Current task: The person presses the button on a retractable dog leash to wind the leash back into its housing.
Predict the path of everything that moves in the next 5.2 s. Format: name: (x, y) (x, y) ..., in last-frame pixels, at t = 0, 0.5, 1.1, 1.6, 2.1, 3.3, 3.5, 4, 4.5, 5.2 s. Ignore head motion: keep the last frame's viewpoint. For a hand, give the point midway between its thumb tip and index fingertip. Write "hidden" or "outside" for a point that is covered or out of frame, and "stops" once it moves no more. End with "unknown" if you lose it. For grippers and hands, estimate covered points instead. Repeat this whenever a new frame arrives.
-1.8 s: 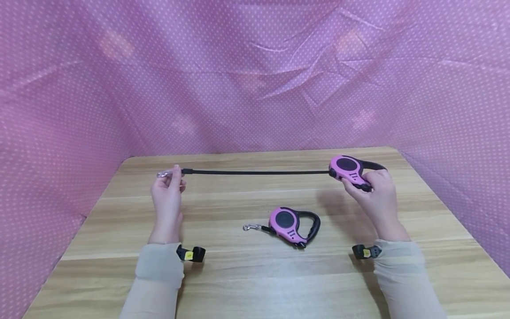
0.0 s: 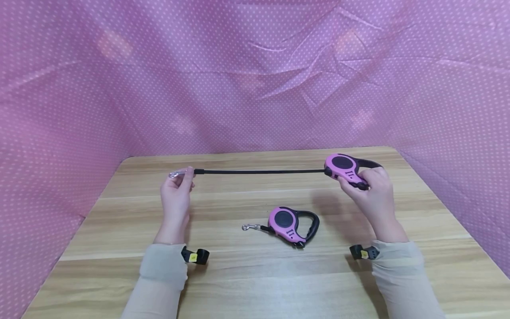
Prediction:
pink and black retractable dog leash: (344, 167) (340, 169) (339, 169) (338, 170) (336, 171) (332, 172) (331, 172) (329, 172) (327, 173) (324, 174)
left hand: (188, 169) (193, 169) (195, 170) (198, 171) (202, 173) (216, 178) (218, 179) (222, 182) (224, 182) (227, 184)
right hand: (345, 181) (342, 182) (340, 183) (339, 184) (337, 185) (334, 187) (334, 186) (331, 187) (329, 188) (326, 189)

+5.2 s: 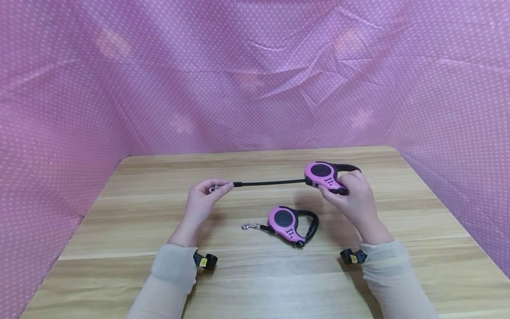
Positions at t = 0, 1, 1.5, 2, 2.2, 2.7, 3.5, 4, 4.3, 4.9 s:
pink and black retractable dog leash: (324, 175) (322, 175) (321, 176) (318, 178) (316, 179) (313, 180) (305, 180) (299, 175) (297, 174) (294, 173)
left hand: (227, 184) (231, 188) (236, 193) (240, 194) (242, 194) (246, 195) (246, 192) (245, 184) (247, 183) (250, 184)
right hand: (326, 189) (326, 190) (325, 191) (322, 193) (321, 193) (318, 195) (308, 196) (304, 191) (301, 190) (298, 190)

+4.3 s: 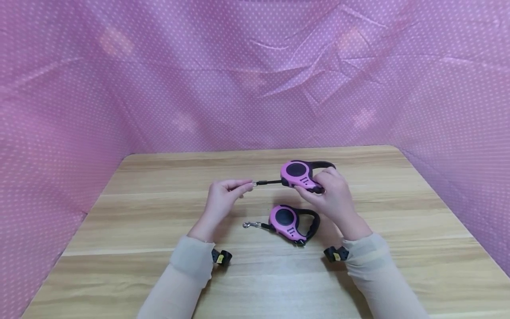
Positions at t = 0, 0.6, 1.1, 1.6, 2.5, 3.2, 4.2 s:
pink and black retractable dog leash: (299, 174) (296, 173) (294, 173) (295, 174) (294, 174) (289, 177) (287, 186)
left hand: (249, 183) (252, 183) (254, 182) (253, 183) (255, 184) (255, 189) (255, 197)
right hand: (303, 190) (300, 189) (299, 189) (299, 190) (298, 190) (295, 192) (289, 197)

